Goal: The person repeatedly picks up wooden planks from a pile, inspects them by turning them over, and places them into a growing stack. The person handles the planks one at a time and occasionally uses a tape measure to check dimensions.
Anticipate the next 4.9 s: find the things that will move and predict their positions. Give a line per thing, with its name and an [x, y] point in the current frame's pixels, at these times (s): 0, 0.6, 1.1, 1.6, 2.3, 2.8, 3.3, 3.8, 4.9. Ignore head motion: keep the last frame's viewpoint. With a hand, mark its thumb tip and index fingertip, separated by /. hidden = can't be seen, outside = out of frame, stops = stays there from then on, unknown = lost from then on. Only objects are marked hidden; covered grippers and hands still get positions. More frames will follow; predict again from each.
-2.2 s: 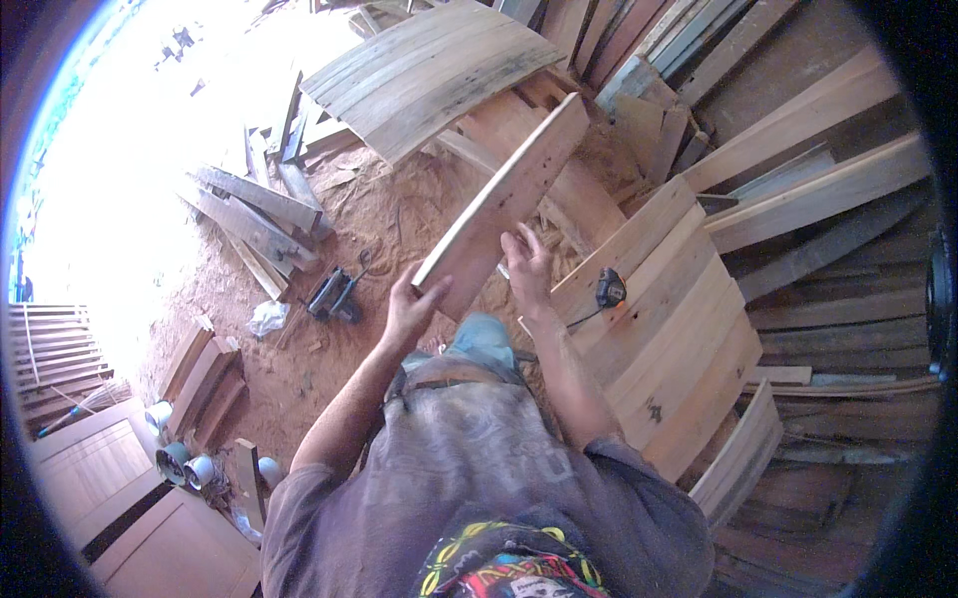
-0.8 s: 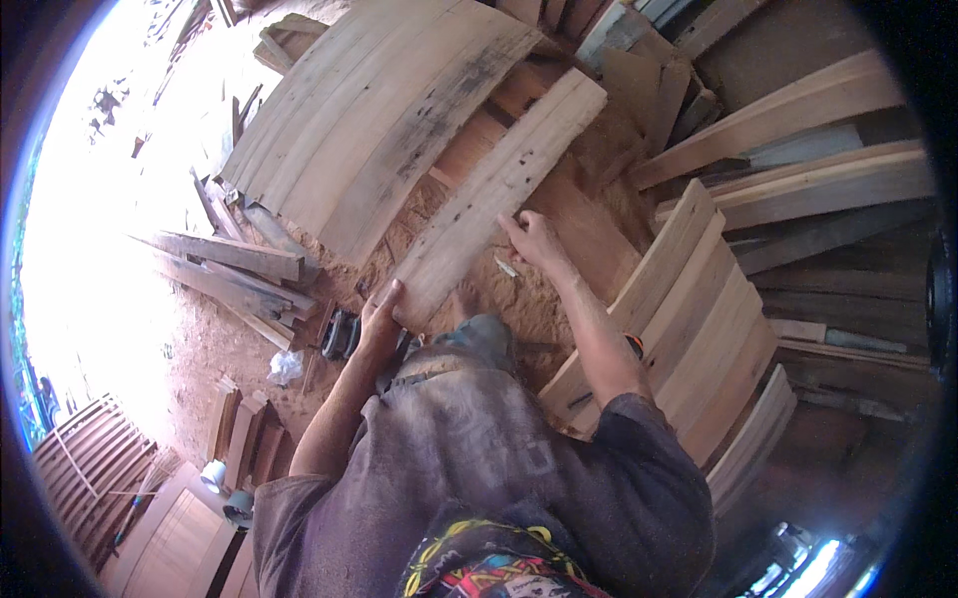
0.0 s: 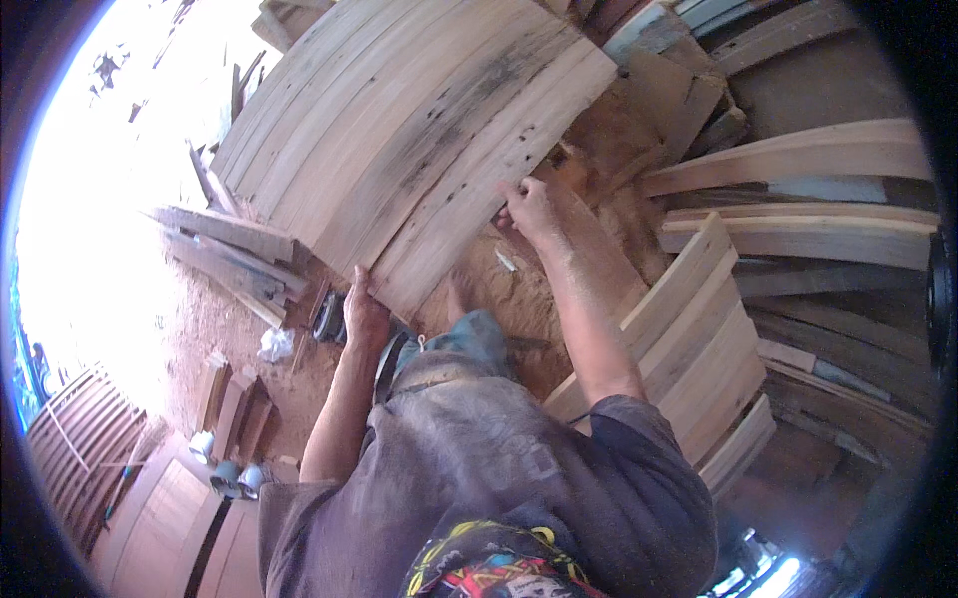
left hand: [359, 268]/[379, 264] [367, 262]/[389, 259] [384, 285]/[394, 280] [327, 264]/[340, 256] [321, 253]/[329, 250] [376, 289]/[378, 288] [356, 285]/[366, 281] [365, 290]/[374, 285] [333, 273]/[341, 266]
right hand: [498, 182]/[509, 198] [505, 179]/[513, 192] [510, 179]/[522, 199] [504, 185]/[514, 206] [508, 190]/[515, 209] [506, 179]/[516, 206] [510, 179]/[517, 205] [523, 154]/[536, 176] [522, 156]/[533, 175]

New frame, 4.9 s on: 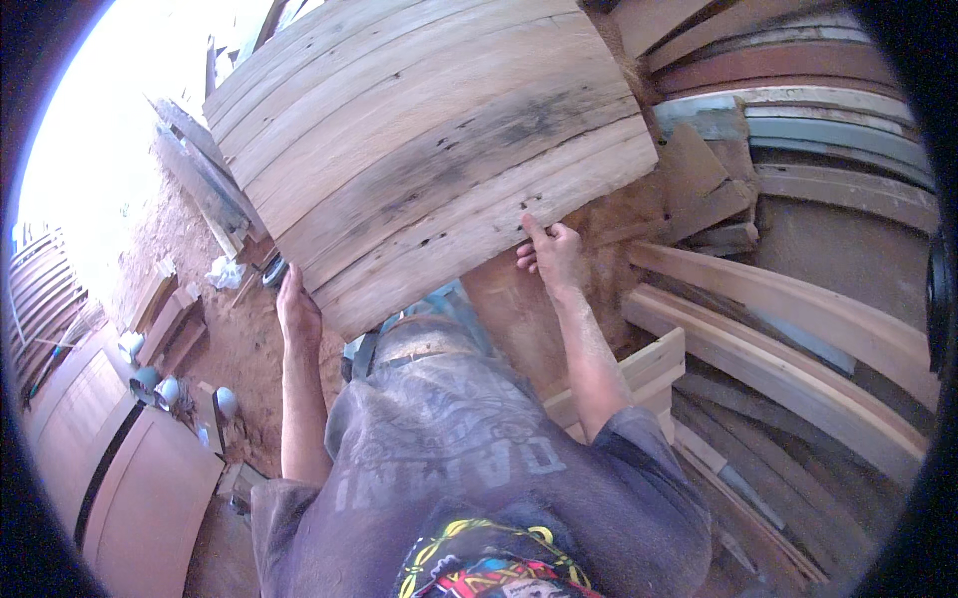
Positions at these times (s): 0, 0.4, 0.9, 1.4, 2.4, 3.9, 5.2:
pale wooden plank with dark knot holes: [491, 224] [489, 224] [489, 225] [483, 254] [491, 274] stops
wooden plank with a dark grey stain: [461, 169] [461, 169] [461, 169] [452, 173] [472, 218] [452, 176] [449, 172]
left hand: [293, 262]/[303, 255] [287, 252]/[300, 246] [339, 292]/[344, 287] [316, 254]/[313, 242] [276, 238]/[287, 235] [306, 248]/[310, 245] [282, 231]/[297, 228]
right hand: [525, 215]/[528, 236] [527, 216]/[530, 237] [550, 207]/[558, 222] [518, 193]/[533, 183] [549, 126]/[559, 112] [482, 162]/[486, 190] [481, 164]/[477, 188]

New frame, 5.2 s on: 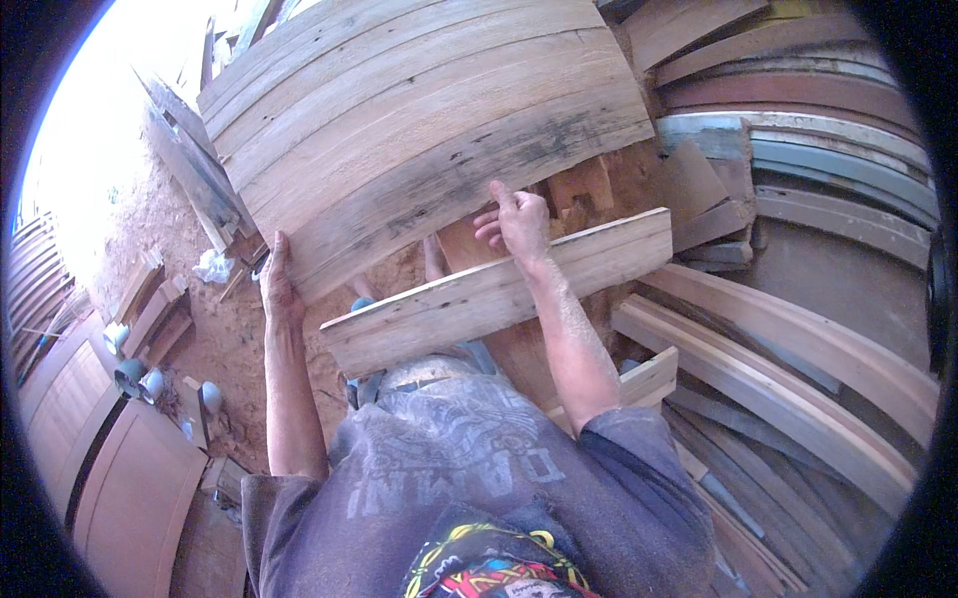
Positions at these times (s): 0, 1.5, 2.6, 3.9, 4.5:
wooden plank with a dark grey stain: [461, 182] [468, 183] [466, 181] [314, 220] [482, 441]
left hand: [282, 234]/[297, 231] [280, 240]/[290, 231] [276, 238]/[285, 225] [366, 419]/[338, 352] [554, 479]/[524, 389]
right hand: [497, 179]/[489, 202] [501, 182]/[494, 210] [499, 179]/[492, 208] [377, 183]/[371, 162] [472, 254]/[457, 245]

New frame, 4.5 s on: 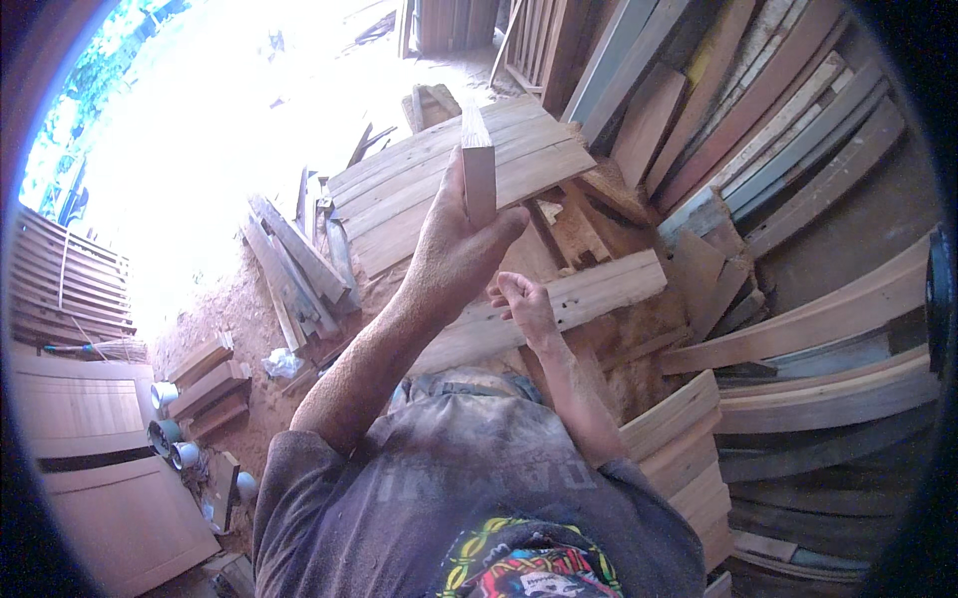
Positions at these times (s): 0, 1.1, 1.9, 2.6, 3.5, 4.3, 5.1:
pale wooden plank with dark knot holes: [554, 306] [554, 306] [554, 306] [554, 306] [554, 306] [524, 311] [522, 275]
wooden plank with a dark grey stain: [477, 161] [507, 144] [508, 255] [493, 253] stops
left hand: [523, 212]/[497, 170] [586, 203]/[506, 149] [401, 311]/[407, 302] [395, 304]/[388, 298] [376, 293]/[371, 288] [408, 351]/[416, 355] [402, 338]/[413, 343]
right hand: [501, 275]/[493, 281] [513, 290]/[508, 291] [536, 249]/[536, 261] [515, 252]/[522, 275] [512, 255]/[518, 277] [555, 341]/[557, 360] [529, 295]/[535, 311]

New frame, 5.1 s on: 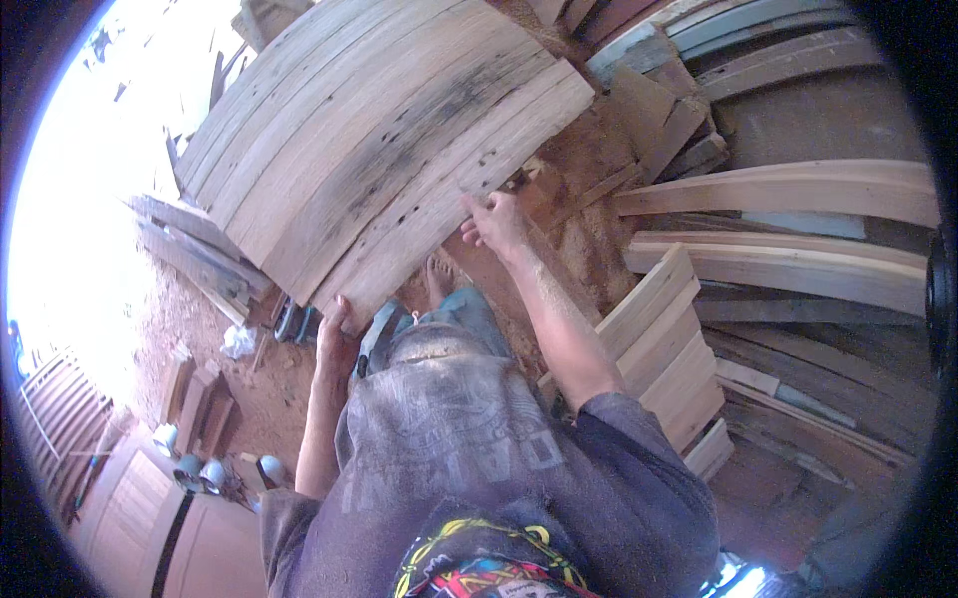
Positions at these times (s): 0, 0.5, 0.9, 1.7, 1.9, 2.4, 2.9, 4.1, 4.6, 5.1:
pale wooden plank with dark knot holes: [449, 190] [449, 191] [437, 200] [427, 208] [427, 207] [434, 200] [446, 195] [458, 185] stops
left hand: [337, 297]/[350, 291] [315, 297]/[322, 288] [309, 298]/[322, 290] [310, 294]/[323, 287] [310, 295]/[316, 288] [313, 297]/[305, 289] [303, 296]/[304, 285] [421, 304]/[425, 290] [539, 332]/[550, 295] [519, 302]/[525, 262]
right hand: [462, 195]/[473, 209] [463, 198]/[473, 213] [466, 202]/[476, 215] [468, 200]/[477, 218] [470, 200]/[477, 218] [467, 203]/[473, 219] [467, 206]/[471, 223] [494, 430]/[494, 434] [558, 496]/[562, 497] [609, 499]/[624, 505]

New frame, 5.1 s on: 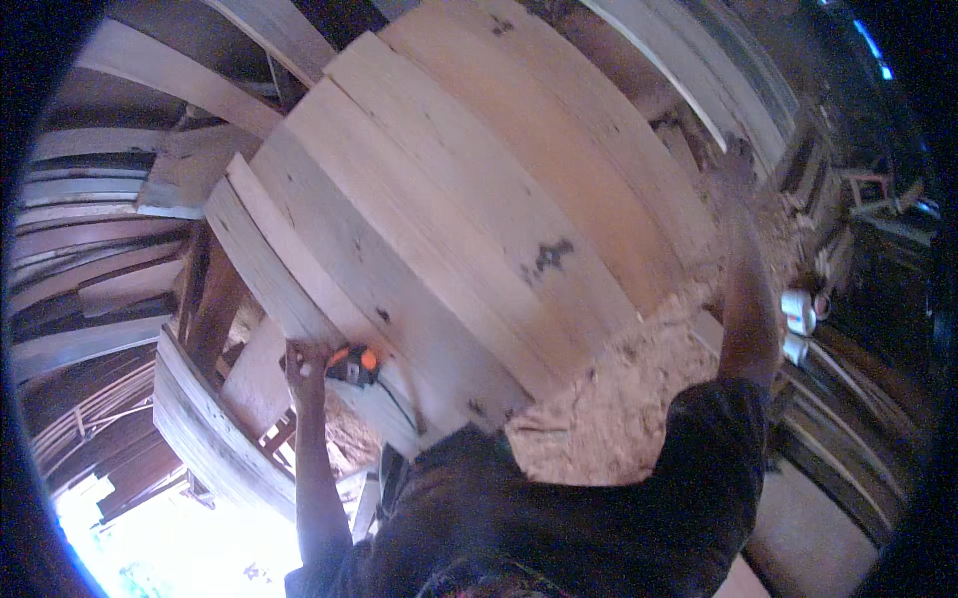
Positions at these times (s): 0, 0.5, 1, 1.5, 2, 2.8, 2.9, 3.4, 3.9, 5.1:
light wooden plank with two small holes near one end: [681, 67] [666, 53] [697, 111] [313, 278] [259, 379] [275, 432] [272, 424] [235, 444] [264, 445] [250, 409]
left hand: [318, 351]/[291, 338] [323, 357]/[292, 340] [386, 293]/[369, 278] [382, 324]/[351, 301] [356, 420]/[333, 394] [339, 468]/[343, 442] [344, 467]/[346, 441] [334, 494]/[324, 447] [333, 507]/[342, 484] [355, 492]/[361, 475]
right hand: [710, 158]/[726, 133] [724, 166]/[734, 143] [759, 249]/[756, 234] [493, 305]/[440, 331] [400, 372]/[374, 396] [346, 411]/[354, 395] [352, 405]/[360, 387] [305, 455]/[309, 427] [291, 452]/[303, 430] [275, 386]/[288, 373]

